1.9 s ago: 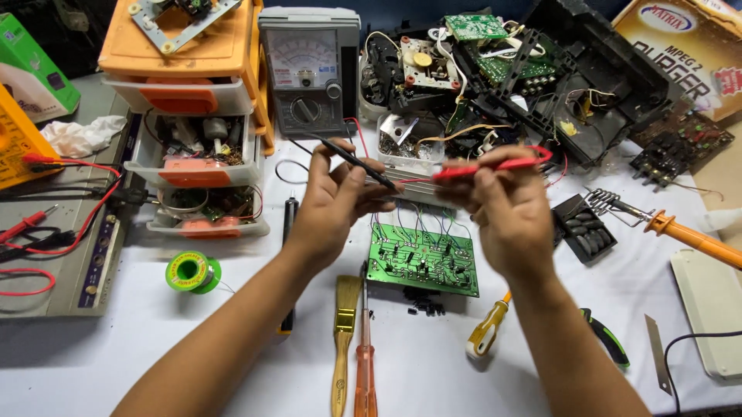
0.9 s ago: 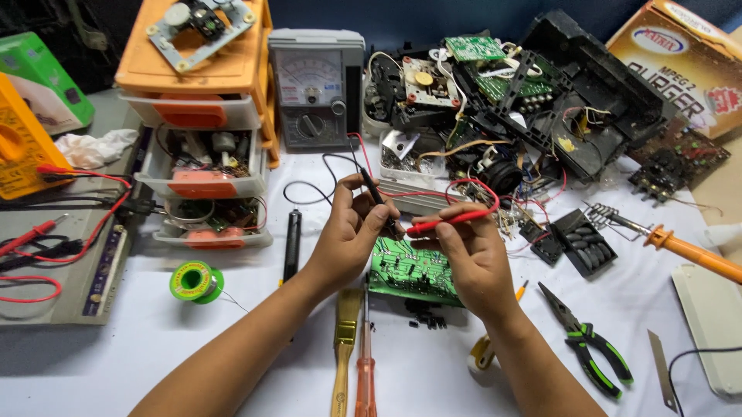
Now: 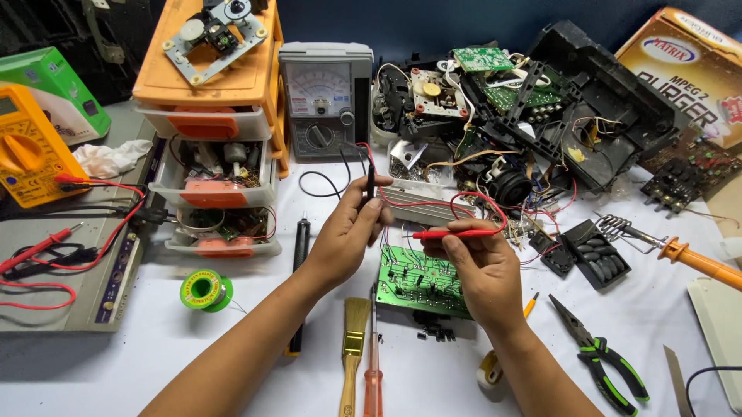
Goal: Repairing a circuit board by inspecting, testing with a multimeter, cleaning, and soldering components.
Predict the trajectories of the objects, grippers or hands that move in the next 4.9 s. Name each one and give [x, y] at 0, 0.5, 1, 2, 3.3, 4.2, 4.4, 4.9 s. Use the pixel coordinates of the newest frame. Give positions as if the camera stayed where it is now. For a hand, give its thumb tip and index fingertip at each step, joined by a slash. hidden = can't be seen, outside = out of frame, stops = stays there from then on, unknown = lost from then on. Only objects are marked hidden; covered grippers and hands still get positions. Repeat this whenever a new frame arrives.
black multimeter probe: [371, 183] [381, 214] [358, 204] [366, 202] [367, 204] [367, 189] [367, 191] [356, 194]
red multimeter probe: [454, 234] [447, 234] [421, 239] [420, 233] [426, 231] [428, 239] [428, 238] [430, 231]
left hand: [372, 206]/[392, 189] [405, 242]/[387, 235] [379, 232]/[362, 226] [371, 224]/[361, 223] [384, 229]/[368, 228] [375, 209]/[388, 204] [385, 231]/[389, 206] [387, 233]/[378, 209]
right hand: [449, 240]/[449, 228] [449, 240]/[451, 230] [463, 246]/[460, 226] [464, 245]/[463, 231] [467, 234]/[466, 233] [461, 238]/[456, 230] [463, 237]/[458, 230] [477, 247]/[500, 232]

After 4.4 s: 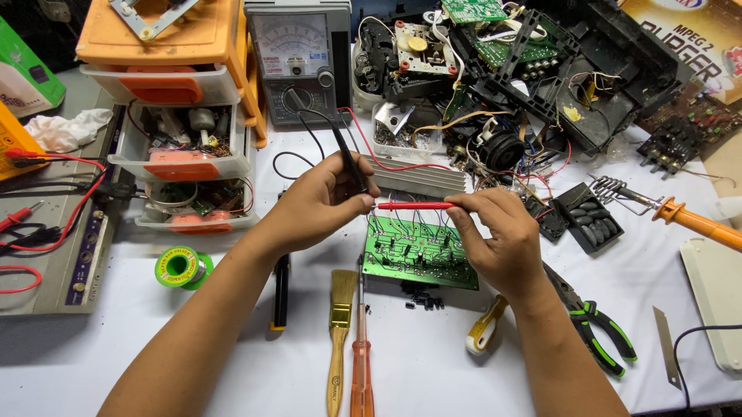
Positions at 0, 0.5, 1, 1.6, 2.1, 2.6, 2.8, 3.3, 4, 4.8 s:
black multimeter probe: [348, 158] [337, 162] [356, 173] [361, 207] [359, 205] stops
red multimeter probe: [414, 206] [417, 199] [451, 199] [501, 202] [495, 208] [497, 214] stops
left hand: [369, 200]/[373, 174] [371, 202]/[361, 177] [385, 205]/[381, 189] [371, 221]/[375, 212] [371, 218]/[373, 213] [371, 220]/[366, 224] stops
right hand: [450, 204]/[445, 196] [464, 213]/[489, 196] [467, 187]/[447, 191] [496, 201]/[494, 196] [490, 207]/[490, 205] [487, 215]/[486, 218] [485, 214]/[484, 218] [478, 221]/[480, 221] [480, 217]/[485, 219] [484, 218]/[487, 222]

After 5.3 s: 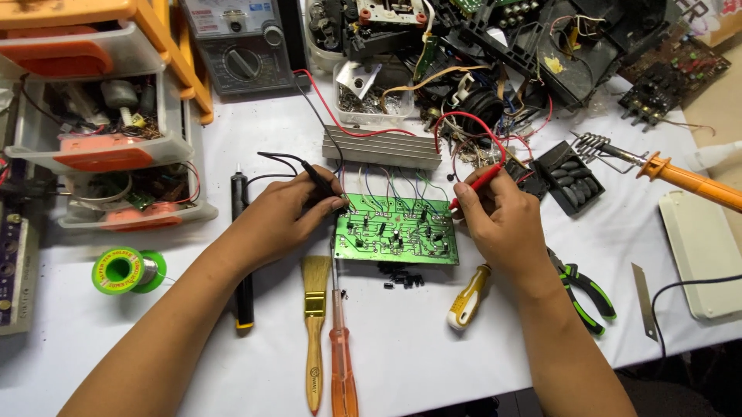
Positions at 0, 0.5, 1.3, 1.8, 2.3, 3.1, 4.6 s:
black multimeter probe: [323, 184] [319, 183] [323, 182] [324, 181] [282, 126] [288, 178] [256, 142]
red multimeter probe: [475, 186] [470, 192] [461, 193] [457, 193] [456, 106] [217, 143] [217, 143]
green circuit board: [395, 229] [395, 229] [395, 229] [395, 229] [395, 229] [395, 229] [378, 220]
left hand: [336, 200]/[337, 201] [339, 199]/[339, 197] [337, 199]/[339, 200] [335, 200]/[338, 199] [276, 173]/[255, 114] [264, 199]/[265, 174] [343, 258]/[337, 198]
right hand: [465, 186]/[468, 190] [453, 194]/[457, 195] [448, 195]/[450, 195] [444, 196]/[448, 195] [442, 109]/[443, 67] [320, 90]/[317, 49] [335, 343]/[324, 342]

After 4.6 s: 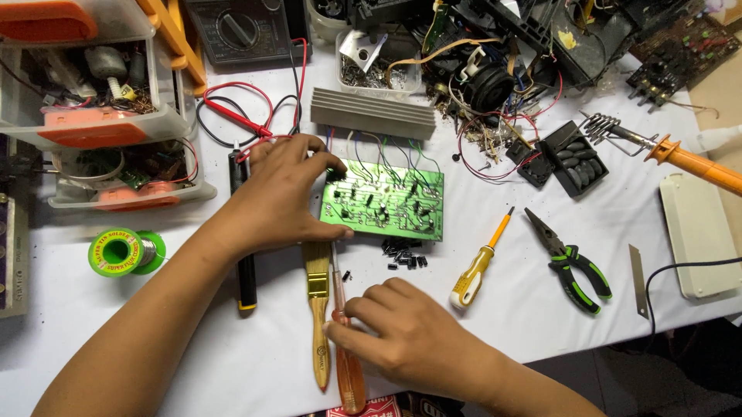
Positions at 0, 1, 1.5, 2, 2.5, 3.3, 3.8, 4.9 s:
green circuit board: [383, 200] [357, 190] [356, 193] [358, 197] [355, 185] [366, 155] stops
finned aluminium heatsink: [372, 115] [372, 115] [327, 109] [325, 113] [329, 95] [342, 63] stops
wooden paintbrush: [319, 306] [319, 306] [319, 306] [319, 306] [319, 306] [319, 306] [316, 317] [435, 154]
left hand: [348, 239]/[342, 177] [328, 237]/[304, 171] [323, 237]/[303, 177] [323, 240]/[303, 182] [327, 229]/[303, 170] [339, 200]/[315, 139] [338, 202]/[320, 134] [340, 202]/[322, 125]
right hand: [344, 325]/[334, 324] [347, 325]/[346, 310] [379, 110]/[389, 104] [375, 106]/[384, 99] [383, 98]/[392, 64] [405, 57]/[406, 27] [305, 321]/[311, 327] [419, 155]/[426, 147]

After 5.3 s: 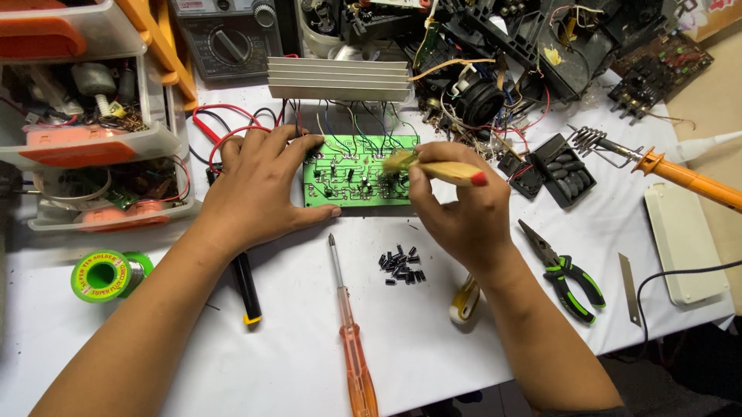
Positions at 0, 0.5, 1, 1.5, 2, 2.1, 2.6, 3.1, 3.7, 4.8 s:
wooden paintbrush: [431, 169] [398, 123] [384, 105] [426, 271] [284, 338] stops
left hand: [337, 219]/[318, 141] [333, 213]/[319, 143] [335, 217]/[318, 145] [338, 206]/[311, 127] [298, 167]/[313, 137] [301, 170]/[314, 130] [304, 174]/[320, 137] [309, 173]/[321, 144] [394, 207]/[408, 192] [384, 206]/[393, 204]
right hand: [410, 174]/[417, 167] [376, 137]/[382, 129] [369, 113]/[376, 110] [402, 270]/[400, 255] [284, 356]/[272, 354] [300, 339]/[280, 338] [422, 246]/[413, 239] [414, 256]/[404, 250] [397, 204]/[402, 204] [400, 209]/[399, 210]

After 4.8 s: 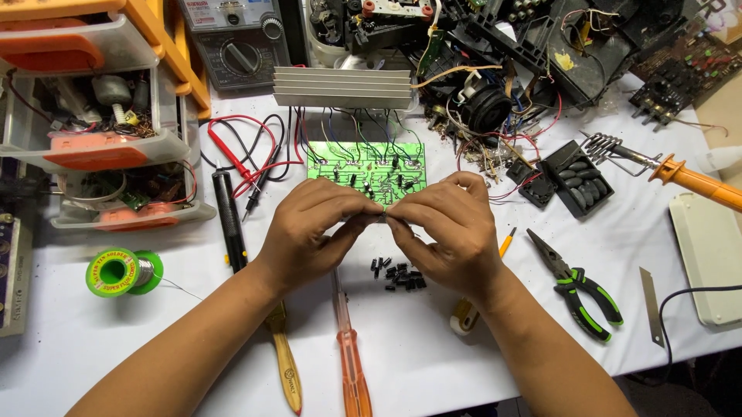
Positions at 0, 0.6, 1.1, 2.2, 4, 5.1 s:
wooden paintbrush: [279, 336] [279, 336] [279, 336] [365, 344] [363, 329] [363, 329]
orange soldering iron: [685, 177] [685, 177] [685, 177] [685, 177] hidden [494, 217]
small black capacitor: [384, 213] [387, 218] [294, 156] [284, 179] [343, 167] [346, 162]
left hand: [374, 210]/[381, 208] [380, 213]/[386, 209] [292, 161]/[286, 157] [278, 183]/[280, 177] [339, 167]/[342, 164] [343, 163]/[345, 161]
right hand: [388, 214]/[387, 215] [394, 212]/[397, 217] [448, 284]/[435, 275] [367, 360]/[349, 369] unknown

